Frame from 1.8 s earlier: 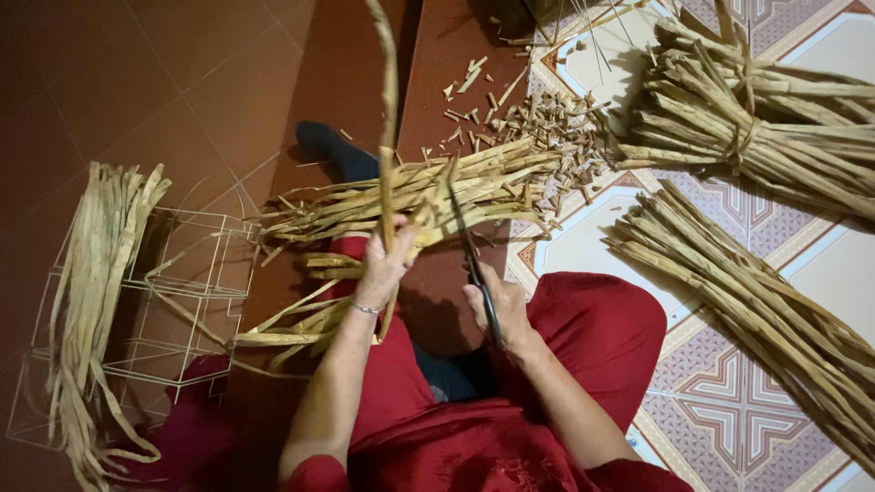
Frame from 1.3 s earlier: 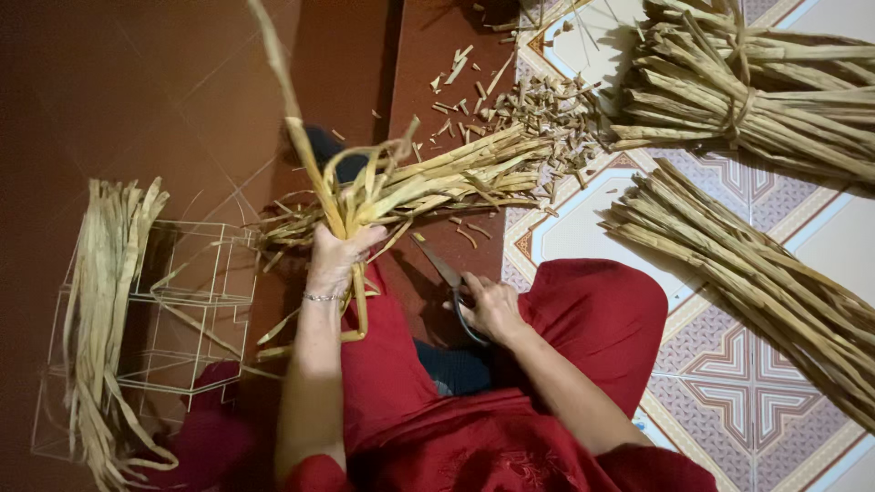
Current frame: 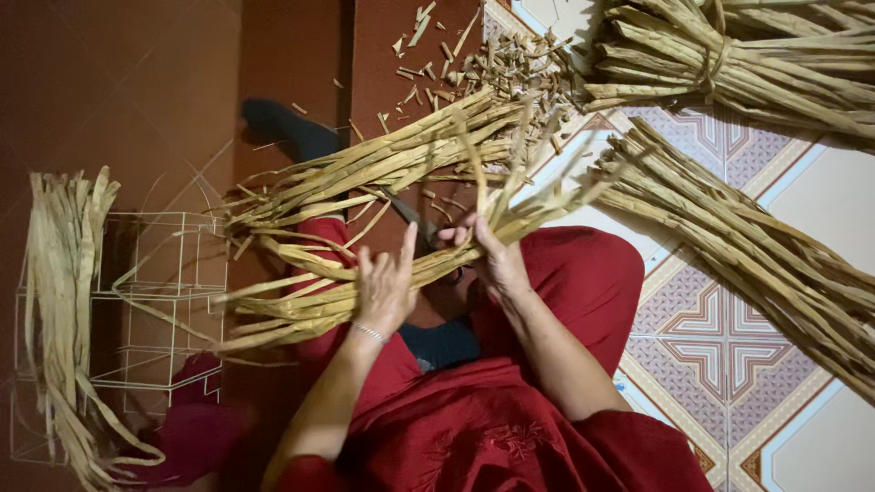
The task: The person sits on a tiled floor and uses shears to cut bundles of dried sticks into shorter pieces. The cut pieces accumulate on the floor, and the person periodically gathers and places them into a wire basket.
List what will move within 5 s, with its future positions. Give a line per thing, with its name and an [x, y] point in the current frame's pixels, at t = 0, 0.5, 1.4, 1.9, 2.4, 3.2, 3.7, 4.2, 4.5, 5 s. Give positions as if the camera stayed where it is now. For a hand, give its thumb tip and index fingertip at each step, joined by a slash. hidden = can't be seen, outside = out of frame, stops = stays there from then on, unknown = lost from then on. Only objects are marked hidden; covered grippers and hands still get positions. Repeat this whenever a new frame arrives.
black metal shears: [421, 230] [421, 230] [421, 230] [430, 245] [442, 247] stops
bunch of long dried stalks: [431, 264] [542, 253] [765, 305] [760, 289] [774, 278] stops
short dried stalk piece: hidden hidden hidden hidden [566, 179] [566, 179] [521, 184] [511, 191] [556, 193] outside
left hand: [411, 290]/[406, 228] [385, 302]/[391, 235] [538, 228]/[549, 204] [476, 249]/[478, 235] [502, 211]/[502, 208] [395, 164]/[393, 162] [434, 186]/[433, 173] [415, 179]/[411, 166] [381, 196]/[364, 175] [385, 214]/[374, 195]
right hand: [480, 218]/[467, 222] [609, 216]/[586, 216] outside [867, 352]/[870, 366] [640, 243]/[673, 203] [627, 235]/[671, 198] [527, 194]/[517, 168] [529, 209]/[529, 198] [561, 201]/[559, 193] outside

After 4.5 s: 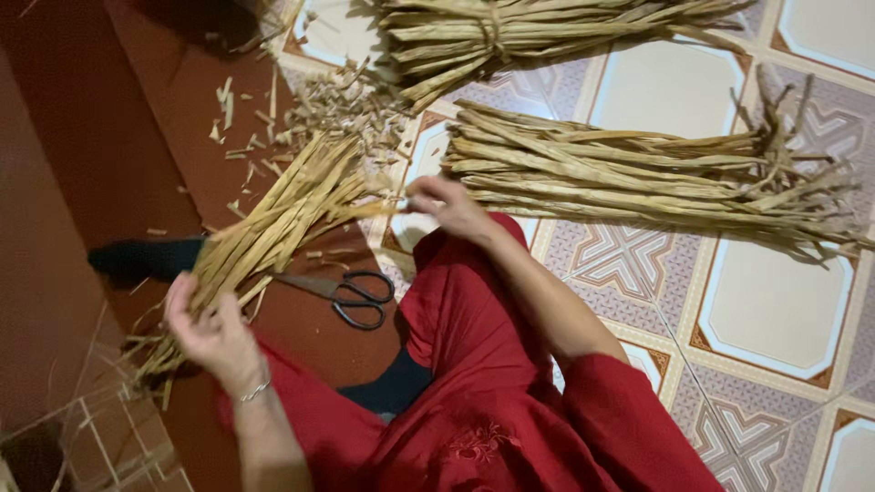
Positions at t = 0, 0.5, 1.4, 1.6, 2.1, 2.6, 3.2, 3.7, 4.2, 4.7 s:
black metal shears: [339, 291] [339, 291] [339, 291] [339, 291] [339, 291] [339, 291] [323, 303] [331, 300] [376, 257] [393, 194]
bunch of long dried stalks: [629, 175] [629, 175] [637, 187] [638, 191] [643, 183] [645, 175] [595, 177] stops
short dried stalk piece: [383, 209] [863, 65] hidden hidden hidden hidden hidden hidden hidden hidden
dried stalk with hooked tip: hidden hidden hidden hidden hidden hidden hidden [214, 334] [267, 324] [273, 304]
left hand: [225, 290]/[193, 279] [264, 288]/[242, 277] [329, 282]/[312, 263] [341, 285]/[328, 266] [448, 179]/[432, 161] [473, 167]/[459, 151] [243, 271]/[235, 264] [274, 301]/[259, 294] [257, 333]/[257, 335] [318, 199]/[300, 189]
right hand: [414, 201]/[411, 193] outside [549, 147]/[556, 141] [554, 142]/[555, 138] [553, 144]/[557, 142] [488, 131]/[492, 120] [356, 308]/[353, 287] [366, 307]/[356, 290] [370, 269]/[369, 255] [381, 201]/[382, 206]

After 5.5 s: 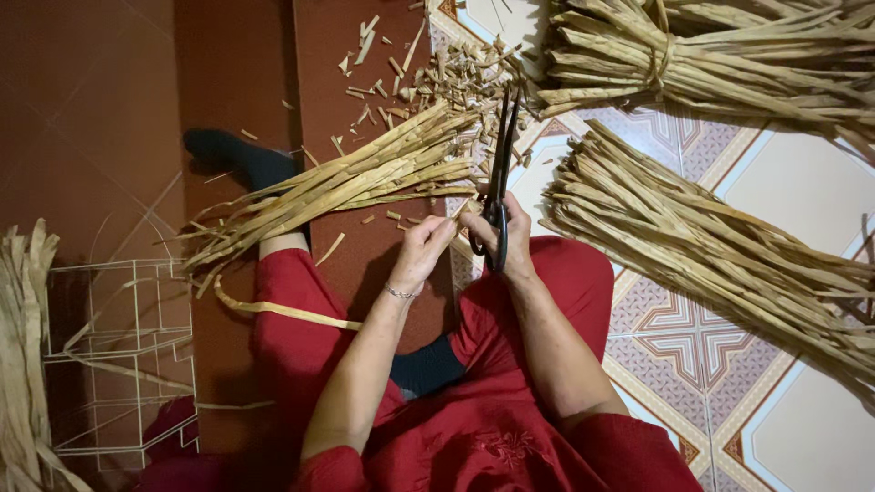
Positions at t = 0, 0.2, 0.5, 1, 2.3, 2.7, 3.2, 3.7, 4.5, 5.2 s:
black metal shears: [498, 194] [495, 194] [505, 194] [454, 229] [510, 210] [492, 205] [471, 216] [468, 217] [529, 207] [492, 211]
dried stalk with hooked tip: [376, 312] [374, 315] [373, 320] [362, 302] [337, 286] [340, 303] [335, 313] [334, 314] [328, 321] [342, 303]
left hand: [451, 226]/[459, 226] [449, 225]/[455, 222] [456, 233]/[457, 226] [419, 182]/[420, 184] [444, 176]/[440, 171] [441, 168]/[430, 155] [445, 184]/[443, 182] [447, 183]/[445, 175] [417, 175]/[415, 159] [452, 189]/[443, 180]
right hand: [463, 215]/[477, 193] [460, 221]/[475, 195] [463, 218]/[482, 197] [452, 244]/[456, 218] [522, 201]/[491, 206] [486, 211]/[477, 220] [466, 227]/[467, 211] [464, 229]/[464, 226] [542, 200]/[507, 203] [490, 214]/[479, 223]

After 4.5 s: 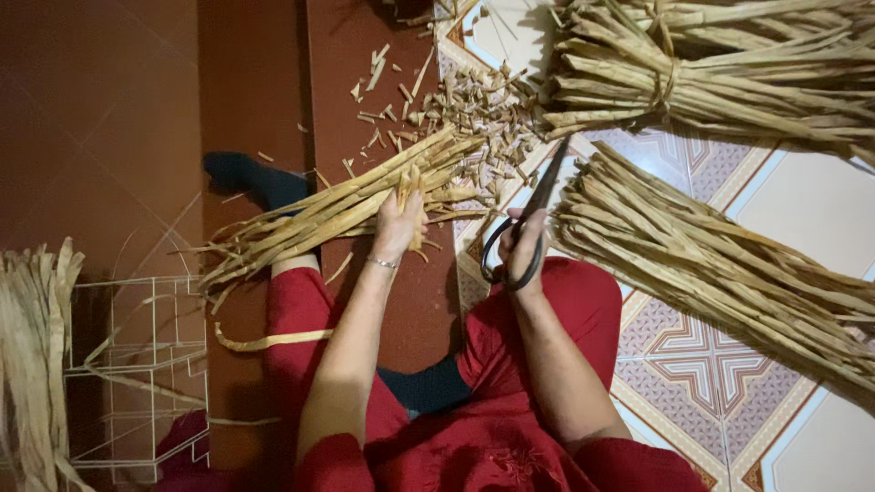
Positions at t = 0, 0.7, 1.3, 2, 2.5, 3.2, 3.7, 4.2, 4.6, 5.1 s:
black metal shears: [529, 221] [492, 226] [473, 235] [514, 219] [491, 222] [475, 228] [527, 217] [493, 218] [477, 226] [475, 226]
bunch of yellowish dried stalks: [355, 208] [364, 207] [357, 206] [354, 203] [352, 204] [362, 216] stops
dried stalk with hooked tip: [332, 333] [347, 316] [345, 314] [347, 303] [344, 292] [341, 305] [345, 298] stops
left hand: [421, 191]/[418, 175] [455, 204]/[446, 195] [450, 200]/[446, 193] [435, 191]/[431, 180] [431, 179]/[428, 176] [439, 197]/[441, 193] [452, 227]/[458, 204] [443, 189]/[439, 199] [445, 199]/[443, 200] [448, 197]/[447, 198]
right hand: [542, 215]/[509, 217] [491, 228]/[481, 237] [471, 241]/[471, 243] [520, 218]/[492, 224] [487, 225]/[476, 241] [473, 234]/[472, 240] [536, 212]/[506, 218] [493, 223]/[481, 234] [475, 232]/[469, 226] [471, 234]/[472, 239]

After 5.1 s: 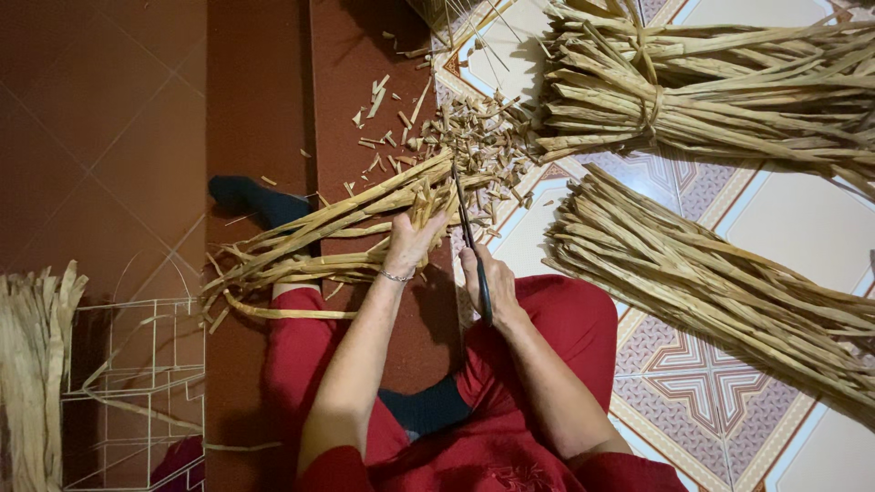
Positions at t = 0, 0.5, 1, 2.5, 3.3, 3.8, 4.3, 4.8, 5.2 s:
black metal shears: [470, 243] [470, 244] [522, 239] [475, 247] [493, 242] [462, 251] [463, 250] [494, 239] [513, 244]
left hand: [444, 216]/[443, 217] [440, 217]/[444, 222] [438, 222]/[431, 215] [441, 216]/[434, 213] [448, 211]/[447, 216] [429, 213]/[423, 211] [436, 219]/[432, 208] [428, 216]/[422, 212] [446, 218]/[442, 207]
right hand: [467, 251]/[468, 256] [470, 251]/[467, 258] [532, 232]/[502, 234] [474, 250]/[466, 254] [494, 238]/[477, 248] [459, 259]/[461, 242] [459, 259]/[458, 251] [498, 240]/[476, 247] [525, 236]/[493, 240]

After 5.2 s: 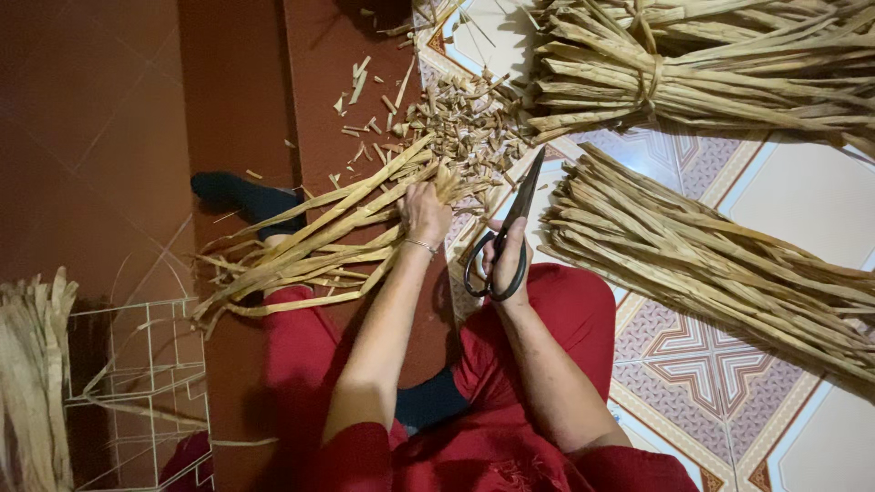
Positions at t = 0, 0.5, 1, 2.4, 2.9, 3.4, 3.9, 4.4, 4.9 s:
black metal shears: [511, 230] [475, 232] [468, 237] [487, 231] [467, 235] [457, 242] [462, 241] [472, 233] [468, 236]
bunch of yellowish dried stalks: [369, 239] [366, 240] [362, 250] [363, 245] [364, 257] [369, 265] [373, 268] [358, 260] [363, 263]
dried stalk with hooked tip: [344, 297] [343, 307] [337, 313] [341, 311] [335, 314] [334, 321] [334, 323] [325, 314] [329, 315]
left hand: [442, 203]/[437, 192] [440, 204]/[429, 203] [438, 211]/[436, 208] [417, 199]/[409, 195] [423, 201]/[405, 198] [434, 210]/[429, 198] [432, 209]/[430, 205] [402, 180]/[389, 180] [406, 192]/[396, 201]
right hand: [524, 222]/[490, 226] [475, 233]/[465, 242] [464, 240]/[464, 244] [493, 226]/[469, 239] [462, 241]/[463, 241] [455, 254]/[456, 246] [461, 250]/[456, 253] [469, 238]/[460, 246] [465, 240]/[460, 247]

